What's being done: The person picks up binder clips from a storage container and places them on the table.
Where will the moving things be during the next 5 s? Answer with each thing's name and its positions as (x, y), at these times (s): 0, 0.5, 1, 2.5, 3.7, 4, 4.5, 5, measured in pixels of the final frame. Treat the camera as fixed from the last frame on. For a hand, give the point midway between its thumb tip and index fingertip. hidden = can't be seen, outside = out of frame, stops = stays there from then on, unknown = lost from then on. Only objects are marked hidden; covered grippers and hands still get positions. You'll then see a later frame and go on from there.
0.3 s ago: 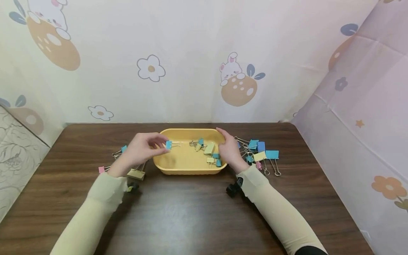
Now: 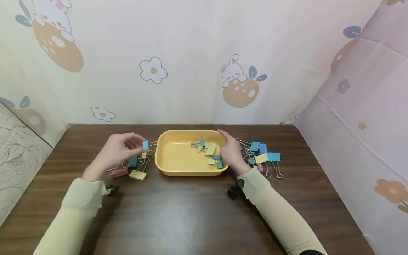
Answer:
small teal binder clip: (145, 145) (120, 155) (117, 160) hidden (117, 161) stops
left hand: (151, 148) (125, 158) (119, 162) (154, 149) (208, 147) (208, 150) (207, 152) (204, 153)

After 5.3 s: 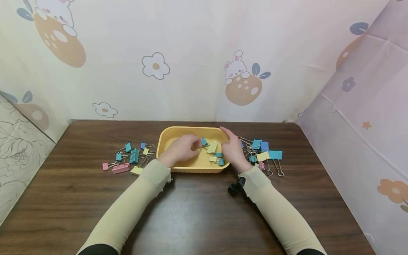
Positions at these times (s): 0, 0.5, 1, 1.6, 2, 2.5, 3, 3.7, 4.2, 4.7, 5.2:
small yellow binder clip: hidden (197, 149) (191, 143) (174, 136) (148, 137) (134, 142) (134, 145) (137, 147) stops
left hand: (205, 151) (205, 150) (204, 147) (183, 139) (156, 139) (141, 144) (139, 145) (147, 133) (180, 128) (203, 128) (212, 139)

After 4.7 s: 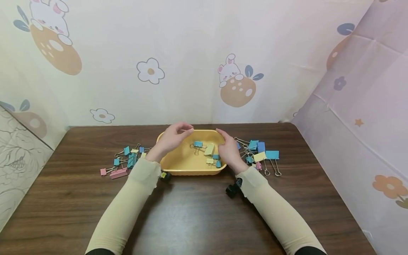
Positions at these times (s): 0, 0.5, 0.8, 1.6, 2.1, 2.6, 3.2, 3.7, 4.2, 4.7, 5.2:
medium teal binder clip: (198, 144) (197, 146) (197, 148) (195, 152) (193, 147) (182, 140) (151, 148) (135, 160) (138, 165) (139, 168) (140, 164)
left hand: (199, 130) (208, 141) (207, 148) (202, 155) (201, 150) (190, 140) (160, 144) (146, 154) (152, 161) (149, 165) (154, 157)

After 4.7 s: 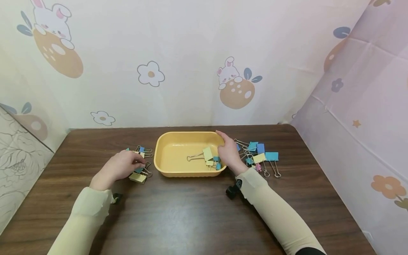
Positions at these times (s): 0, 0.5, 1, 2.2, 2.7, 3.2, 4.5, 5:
large yellow binder clip: (207, 154) (207, 154) (207, 154) (207, 154) (206, 154) (204, 155) (203, 143) (179, 135)
left hand: (149, 166) (155, 158) (184, 146) (213, 152) (212, 157) (211, 159) (206, 142) (182, 136)

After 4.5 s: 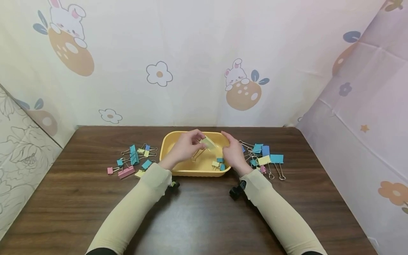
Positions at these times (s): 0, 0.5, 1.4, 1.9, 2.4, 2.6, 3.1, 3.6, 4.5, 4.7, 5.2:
large yellow binder clip: (208, 143) (185, 135) (140, 147) (132, 145) (138, 151) (142, 155) stops
left hand: (212, 143) (188, 136) (141, 146) (133, 145) (138, 150) (142, 153) (143, 156) (148, 151) (206, 155) (215, 156) (221, 162)

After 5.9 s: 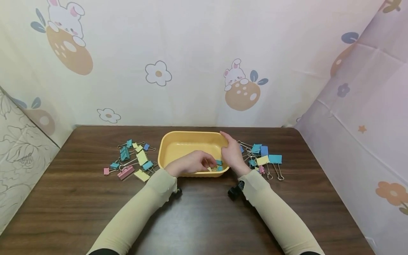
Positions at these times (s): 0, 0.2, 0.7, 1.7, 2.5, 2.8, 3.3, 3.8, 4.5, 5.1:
small yellow binder clip: (210, 169) (209, 169) (209, 168) (188, 150) (151, 162) (141, 173) (138, 181) (138, 186) stops
left hand: (219, 169) (217, 170) (216, 170) (197, 149) (157, 162) (147, 174) (142, 182) (148, 171) (207, 161) (227, 160)

